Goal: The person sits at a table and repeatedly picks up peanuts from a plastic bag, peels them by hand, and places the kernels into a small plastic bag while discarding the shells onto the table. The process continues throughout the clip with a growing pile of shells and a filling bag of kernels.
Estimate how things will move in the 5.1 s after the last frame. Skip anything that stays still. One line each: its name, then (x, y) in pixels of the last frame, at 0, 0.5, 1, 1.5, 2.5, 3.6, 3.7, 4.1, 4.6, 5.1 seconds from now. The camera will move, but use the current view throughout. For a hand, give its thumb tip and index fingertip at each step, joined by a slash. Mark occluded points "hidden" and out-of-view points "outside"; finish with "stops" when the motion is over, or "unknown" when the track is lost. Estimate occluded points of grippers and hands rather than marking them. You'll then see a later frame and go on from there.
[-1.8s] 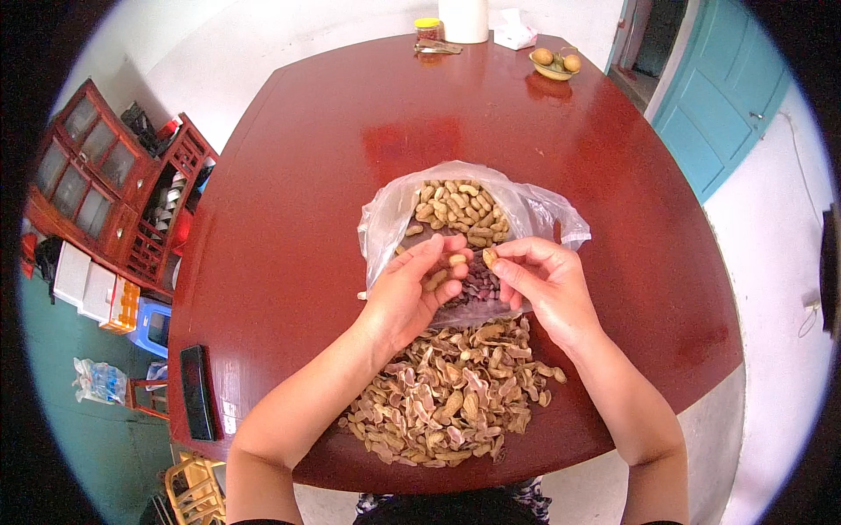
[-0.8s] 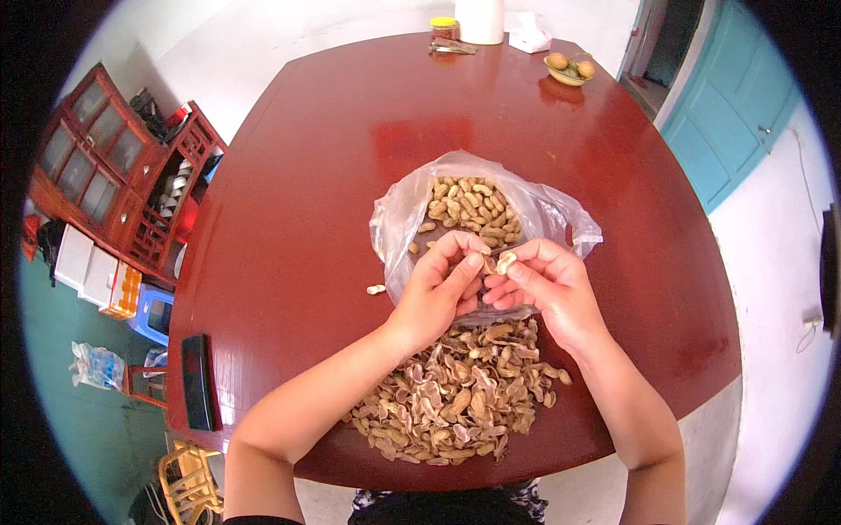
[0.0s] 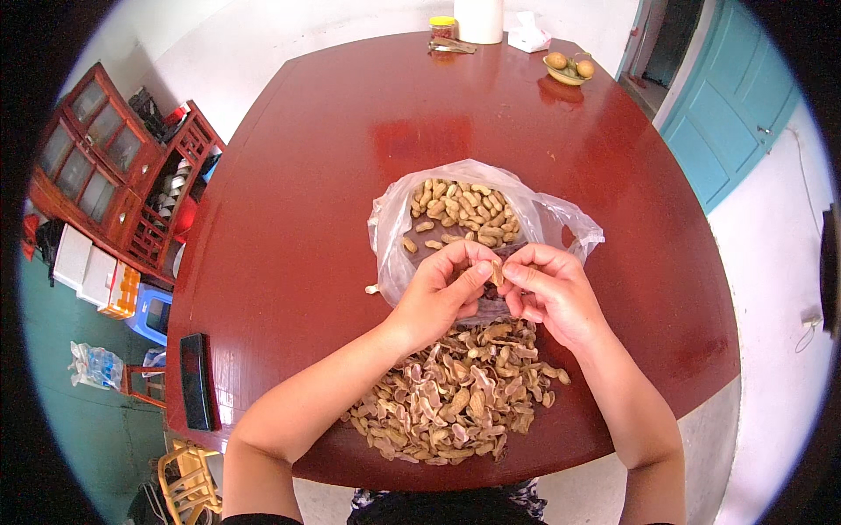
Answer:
tan peanut pod: (497, 273) (508, 302) hidden hidden hidden hidden hidden hidden hidden hidden
tan peanut pod: hidden (475, 289) (484, 270) (500, 277) (483, 262) (501, 271) (501, 271) (494, 264) (491, 267) (497, 261)
left hand: (486, 264)/(493, 267) (502, 300)/(496, 292) (473, 274)/(493, 231) (487, 279)/(501, 235) (487, 265)/(488, 255) (493, 277)/(493, 271) (492, 276)/(493, 270) (485, 263)/(491, 267) (482, 266)/(486, 248) (469, 259)/(478, 244)
right hand: (511, 264)/(509, 272) (525, 249)/(518, 255) (506, 314)/(503, 311) (509, 285)/(506, 273) (514, 281)/(506, 258) (508, 273)/(502, 269) (508, 272)/(502, 270) (509, 266)/(501, 264) (501, 277)/(497, 269) (509, 270)/(508, 267)

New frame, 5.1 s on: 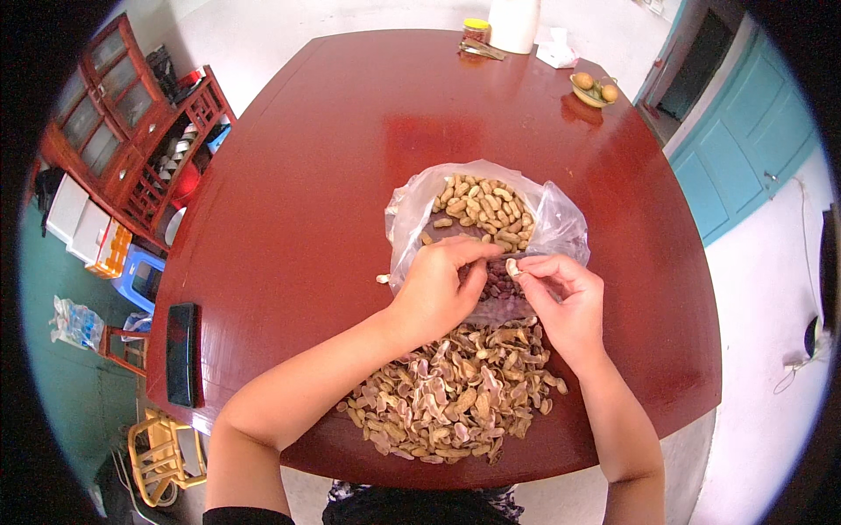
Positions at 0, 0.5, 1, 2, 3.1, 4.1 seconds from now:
left hand: (486, 261)/(496, 247) (500, 306)/(514, 276) (487, 275)/(492, 237) (504, 279)/(508, 272) (492, 258)/(497, 249) (501, 274)/(499, 269)
right hand: (524, 277)/(523, 274) (529, 306)/(529, 300) (563, 301)/(564, 267) (515, 284)/(513, 279) (533, 265)/(517, 262) (517, 280)/(516, 262)

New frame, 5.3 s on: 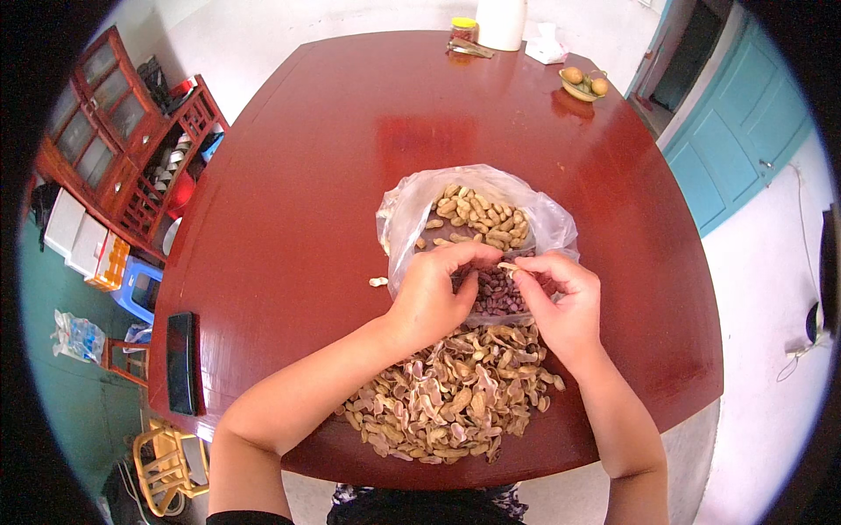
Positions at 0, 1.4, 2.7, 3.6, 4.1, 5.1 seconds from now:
left hand: (474, 274)/(492, 254) (493, 275)/(502, 242) (489, 260)/(489, 278) (484, 271)/(480, 267) (485, 277)/(485, 257) (499, 277)/(506, 245)

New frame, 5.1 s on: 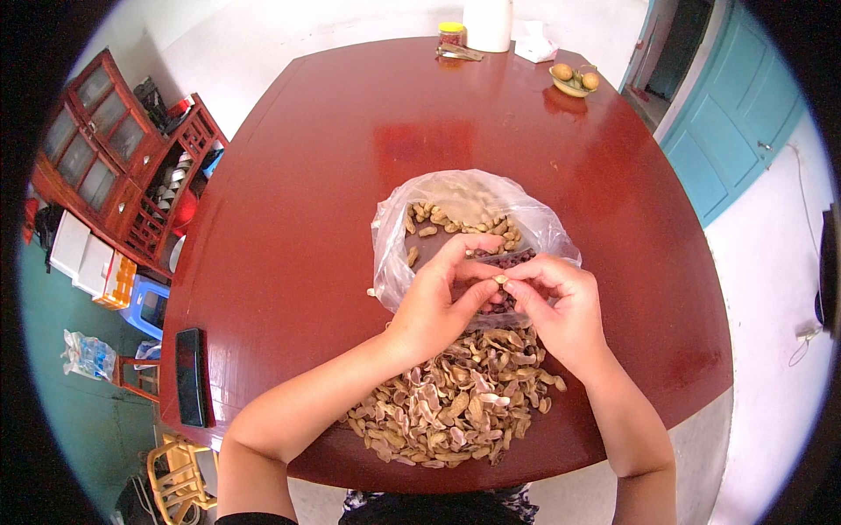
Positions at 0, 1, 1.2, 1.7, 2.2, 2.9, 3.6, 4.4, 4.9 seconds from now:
tan peanut pod: (501, 280) (506, 282) (510, 278) (508, 282) (506, 274) (500, 283) (521, 324) hidden hidden
left hand: (495, 280)/(500, 248) (497, 280)/(505, 268) (498, 286)/(501, 279) (500, 297)/(494, 298) (497, 280)/(494, 307) (494, 292)/(480, 294) (510, 340)/(490, 336) (454, 267)/(474, 243) (451, 262)/(464, 252)
right hand: (513, 284)/(511, 278) (510, 283)/(509, 284) (516, 278)/(514, 281) (510, 285)/(506, 288) (517, 278)/(510, 282) (512, 272)/(510, 278) (529, 261)/(529, 248) (527, 263)/(513, 237) (531, 261)/(524, 237)

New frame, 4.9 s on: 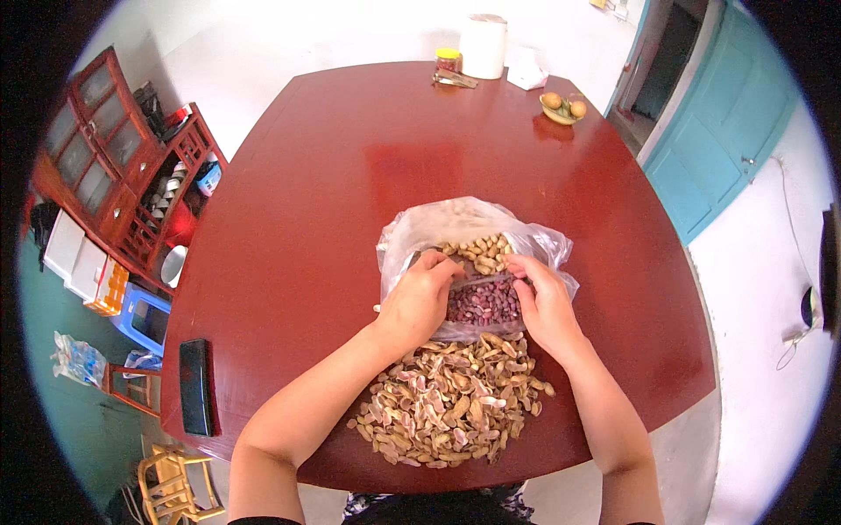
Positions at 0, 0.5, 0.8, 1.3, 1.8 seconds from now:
large translucent plastic bag of peanuts: (470, 252) (461, 243) (459, 237) (456, 235) (448, 237)
left hand: (448, 283)/(459, 273) (422, 280)/(423, 242) (433, 276)/(437, 239) (443, 278)/(443, 263) (438, 271)/(438, 254)
right hand: (520, 281)/(514, 259) (509, 272)/(490, 235) (481, 270)/(454, 239) (483, 250)/(472, 238) (474, 251)/(467, 241)

